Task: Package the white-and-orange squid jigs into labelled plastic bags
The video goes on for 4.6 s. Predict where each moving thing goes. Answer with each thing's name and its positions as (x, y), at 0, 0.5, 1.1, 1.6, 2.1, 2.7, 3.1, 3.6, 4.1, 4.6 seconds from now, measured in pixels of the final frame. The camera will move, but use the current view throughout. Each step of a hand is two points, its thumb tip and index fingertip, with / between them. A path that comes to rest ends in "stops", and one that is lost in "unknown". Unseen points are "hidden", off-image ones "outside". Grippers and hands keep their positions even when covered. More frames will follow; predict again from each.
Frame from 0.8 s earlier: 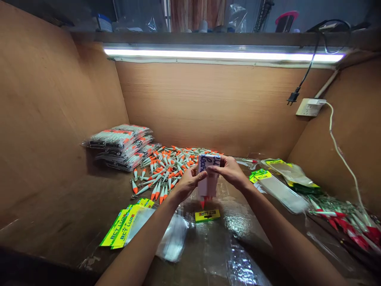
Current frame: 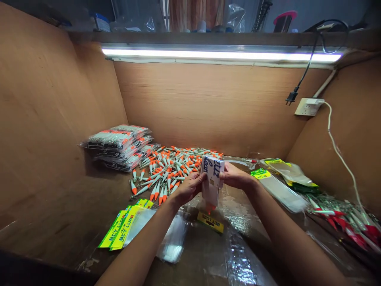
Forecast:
yellow-labelled plastic bag of squid jigs: (211, 207) (207, 209) (206, 204) (210, 190) (206, 188) (213, 198) (211, 202) (205, 193) (215, 188) (212, 199)
folded white card with blue lettering: (212, 178) (209, 176) (206, 171) (207, 164) (207, 165) (213, 167) (232, 151) (228, 180) stops
left hand: (206, 173)/(213, 174) (203, 171)/(211, 174) (201, 168)/(208, 171) (203, 171)/(204, 158) (215, 191)/(214, 180) (218, 191)/(222, 188) (216, 192)/(222, 186) (211, 191)/(214, 172) (220, 201)/(220, 181) (217, 195)/(218, 190)
right hand: (222, 173)/(206, 160) (219, 178)/(205, 153) (213, 177)/(205, 152) (205, 172)/(211, 147) (206, 172)/(211, 148) (214, 159)/(215, 155) (240, 142)/(242, 142) (215, 177)/(211, 173) (217, 169)/(220, 172) (230, 168)/(226, 168)

